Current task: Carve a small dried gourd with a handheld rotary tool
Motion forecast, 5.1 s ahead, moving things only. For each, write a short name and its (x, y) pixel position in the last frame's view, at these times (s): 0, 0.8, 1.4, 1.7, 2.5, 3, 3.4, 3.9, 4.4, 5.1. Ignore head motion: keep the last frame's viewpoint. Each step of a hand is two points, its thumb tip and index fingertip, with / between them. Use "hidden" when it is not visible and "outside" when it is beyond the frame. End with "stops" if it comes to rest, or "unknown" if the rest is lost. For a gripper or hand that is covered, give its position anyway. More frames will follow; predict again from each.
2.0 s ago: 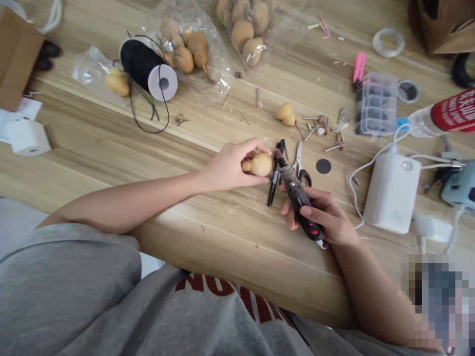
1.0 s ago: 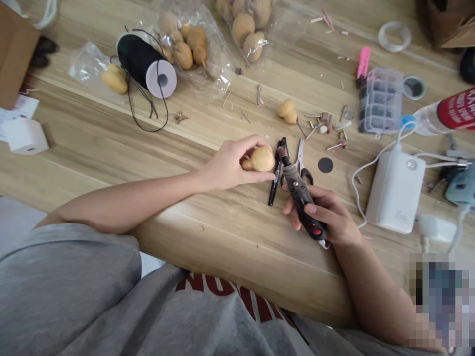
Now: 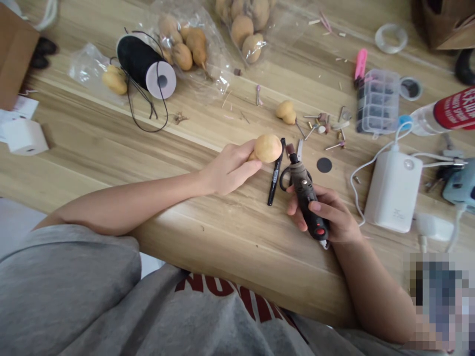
small dried gourd: (266, 149) (274, 152) (276, 156) (276, 155) (274, 151) (273, 155) (267, 157) (268, 154) (266, 136) (258, 148)
left hand: (265, 160)/(262, 168) (271, 164)/(253, 174) (272, 166)/(254, 175) (271, 166)/(254, 175) (269, 164)/(264, 170) (267, 173)/(277, 152) (268, 175)/(273, 162) (270, 175)/(277, 146) (267, 164)/(264, 161) (263, 162)/(266, 143)
right hand: (308, 204)/(291, 193) (299, 211)/(289, 199) (294, 213)/(288, 206) (294, 213)/(287, 204) (303, 207)/(290, 196) stops

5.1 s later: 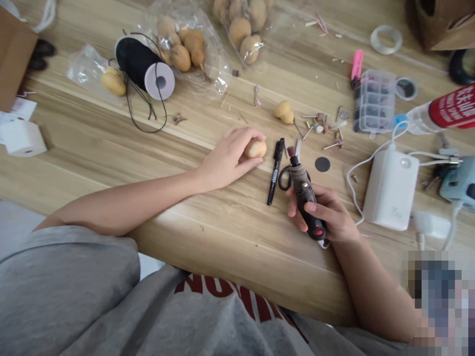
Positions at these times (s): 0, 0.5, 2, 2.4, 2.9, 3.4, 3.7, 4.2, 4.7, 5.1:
small dried gourd: (256, 148) (253, 139) (253, 163) (257, 165) (257, 165) (257, 163) stops
left hand: (261, 162)/(264, 143) (263, 144)/(259, 129) (262, 175)/(258, 158) (266, 184)/(270, 147) (266, 183)/(274, 142) (266, 183)/(270, 141) (264, 177)/(266, 136) (267, 182)/(267, 135) (267, 180)/(268, 139) (266, 181)/(267, 143)

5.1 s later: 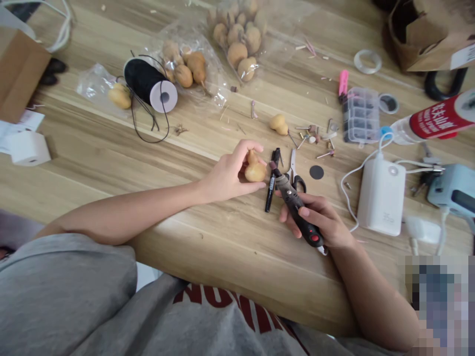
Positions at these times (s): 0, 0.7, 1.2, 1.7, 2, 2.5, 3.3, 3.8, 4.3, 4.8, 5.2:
left hand: (264, 188)/(264, 153) (263, 188)/(264, 155) (262, 186)/(264, 154) (262, 187)/(265, 153) (262, 186)/(268, 148) (263, 186)/(270, 147) (263, 186)/(270, 145) (264, 186)/(271, 145) (263, 186)/(272, 147) stops
right hand: (297, 210)/(280, 202) (294, 211)/(280, 202) (294, 209)/(290, 203) stops

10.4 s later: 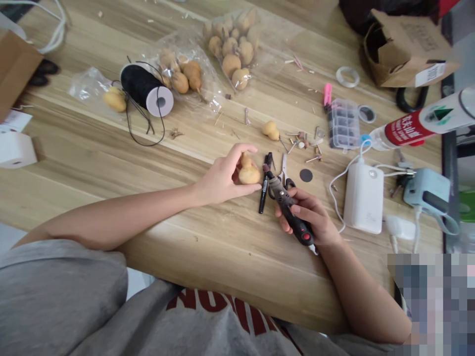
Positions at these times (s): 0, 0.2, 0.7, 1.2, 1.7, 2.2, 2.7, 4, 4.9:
right hand: (289, 207)/(285, 202) (289, 207)/(285, 204) (286, 209)/(283, 202) (284, 211)/(281, 204) stops

